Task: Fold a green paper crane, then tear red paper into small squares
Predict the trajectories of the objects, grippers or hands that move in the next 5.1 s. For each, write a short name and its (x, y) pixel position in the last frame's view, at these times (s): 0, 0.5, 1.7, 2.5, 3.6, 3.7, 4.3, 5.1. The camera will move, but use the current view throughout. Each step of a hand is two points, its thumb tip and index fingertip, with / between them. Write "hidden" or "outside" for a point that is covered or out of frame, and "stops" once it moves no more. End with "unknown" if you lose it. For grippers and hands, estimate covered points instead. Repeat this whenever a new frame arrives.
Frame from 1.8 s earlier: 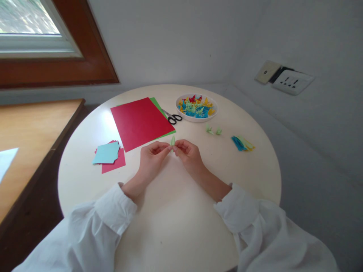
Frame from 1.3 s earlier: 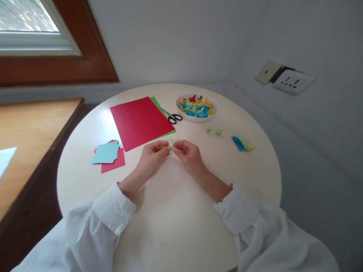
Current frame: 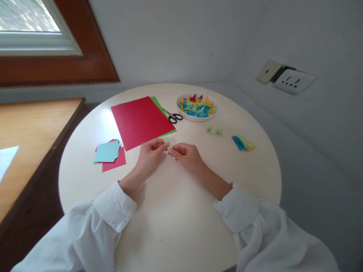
left hand: (173, 145)/(169, 147) (172, 145)/(169, 147) (173, 145)/(168, 144) (175, 150)/(173, 147) (175, 148)/(167, 147) (175, 149)/(167, 147) (173, 147)/(167, 140) (173, 145)/(171, 143)
right hand: (168, 151)/(171, 155) (168, 152)/(173, 156) (171, 147)/(173, 150) (173, 147)/(175, 146) (171, 147)/(172, 147) (171, 147)/(172, 148) (172, 147)/(175, 150) (172, 151)/(173, 153)

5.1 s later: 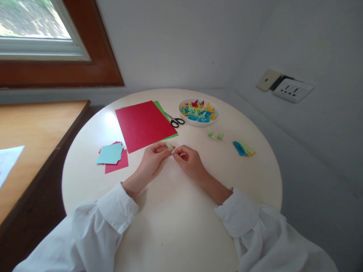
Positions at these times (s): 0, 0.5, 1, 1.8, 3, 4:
right hand: (174, 154)/(175, 157) (172, 153)/(174, 156) (175, 151)/(175, 155) (177, 150)/(176, 149) (174, 152)/(176, 153) (173, 151)/(172, 151)

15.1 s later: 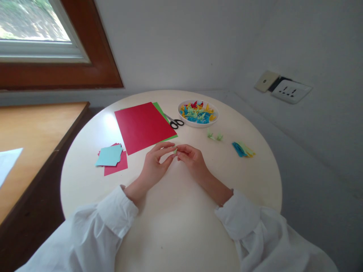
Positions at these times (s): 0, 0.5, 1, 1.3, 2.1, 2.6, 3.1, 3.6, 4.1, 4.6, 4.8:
small light green paper crane: (175, 151) (174, 151) (173, 152) (173, 153) (171, 153) (174, 153) (171, 154) (170, 153) (171, 150) (179, 143) (209, 133)
left hand: (174, 155)/(179, 150) (174, 155)/(177, 148) (173, 152)/(175, 151) (172, 151)/(173, 152) (169, 147)/(170, 148) (174, 150)/(173, 150) (172, 148)/(171, 155) (170, 148)/(167, 152) (167, 147)/(167, 148) (168, 148)/(167, 148) (164, 146)/(162, 148)
right hand: (176, 153)/(173, 150) (176, 152)/(173, 150) (173, 154)/(172, 153) (172, 156)/(172, 157) (172, 156)/(171, 160) (176, 155)/(177, 162) (173, 155)/(173, 162) (173, 156)/(172, 162) (176, 152)/(176, 159) (186, 142)/(186, 148) (213, 131)/(209, 135)

